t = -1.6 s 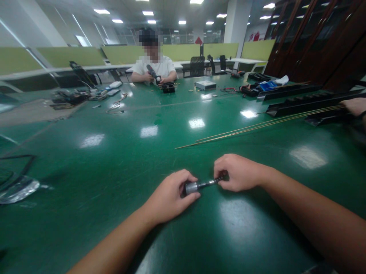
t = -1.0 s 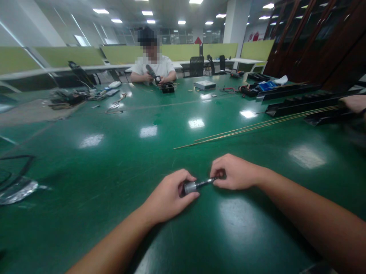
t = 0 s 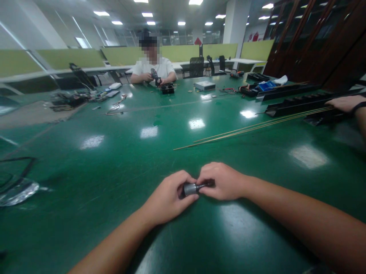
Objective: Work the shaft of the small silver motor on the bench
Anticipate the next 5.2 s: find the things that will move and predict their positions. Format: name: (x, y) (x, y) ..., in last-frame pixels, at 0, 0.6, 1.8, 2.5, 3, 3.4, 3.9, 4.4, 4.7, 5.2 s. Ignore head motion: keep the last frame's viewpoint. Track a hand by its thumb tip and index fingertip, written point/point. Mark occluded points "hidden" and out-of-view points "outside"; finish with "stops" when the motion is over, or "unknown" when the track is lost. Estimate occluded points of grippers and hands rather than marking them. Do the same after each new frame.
right hand: (202, 191)/(198, 188) (208, 189)/(205, 188) (220, 181)/(215, 181) (201, 193)/(198, 190) (202, 192)/(199, 189) (209, 189)/(206, 188) (210, 188)/(208, 187) stops

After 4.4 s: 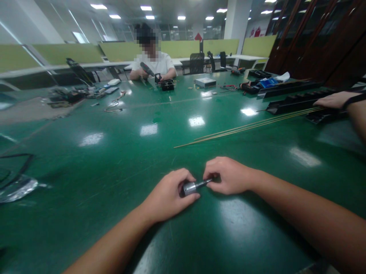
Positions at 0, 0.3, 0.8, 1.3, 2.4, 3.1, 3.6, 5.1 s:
right hand: (211, 185)/(207, 184) (211, 185)/(207, 185) (211, 185)/(207, 185) (211, 185)/(207, 185) (212, 185)/(208, 185) (207, 187)/(205, 186) (200, 188)/(197, 184) (219, 179)/(216, 179)

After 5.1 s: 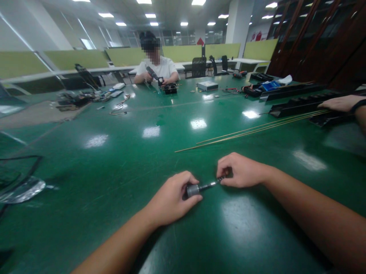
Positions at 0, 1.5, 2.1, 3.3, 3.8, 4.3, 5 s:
right hand: (223, 183)/(220, 182) (207, 191)/(204, 189) (212, 190)/(211, 188) (217, 187)/(215, 186) (218, 187)/(216, 186) (217, 188)/(215, 187) (211, 190)/(209, 188)

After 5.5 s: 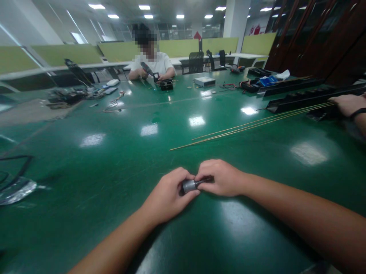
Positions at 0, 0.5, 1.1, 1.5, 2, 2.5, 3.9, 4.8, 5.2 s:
right hand: (199, 187)/(196, 185) (206, 187)/(204, 185) (209, 186)/(208, 185) (213, 184)/(210, 183) (214, 185)/(212, 182) (200, 189)/(197, 184) (209, 186)/(206, 185) (213, 185)/(210, 183) (218, 182)/(216, 180)

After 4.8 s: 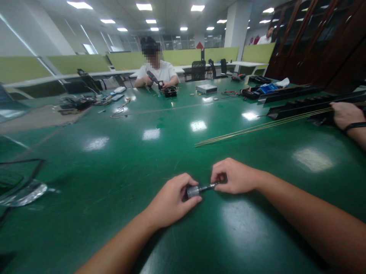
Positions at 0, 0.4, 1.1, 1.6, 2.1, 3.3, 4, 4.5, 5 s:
right hand: (217, 189)/(214, 187) (222, 186)/(219, 184) (203, 193)/(201, 190) (203, 193)/(201, 190) (204, 193)/(201, 190) (206, 195)/(203, 191) (209, 193)/(208, 189) (215, 191)/(214, 189) (222, 187)/(221, 184)

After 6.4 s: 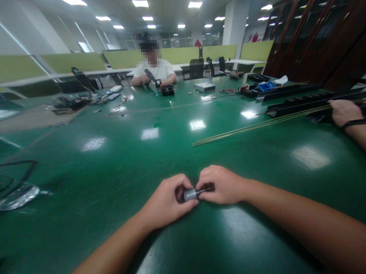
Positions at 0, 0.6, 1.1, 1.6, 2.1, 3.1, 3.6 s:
right hand: (201, 197)/(197, 194) (202, 199)/(200, 195) (205, 197)/(204, 195) (217, 191)/(214, 189) (221, 191)/(218, 188) (201, 197)/(198, 193) (203, 197)/(200, 194)

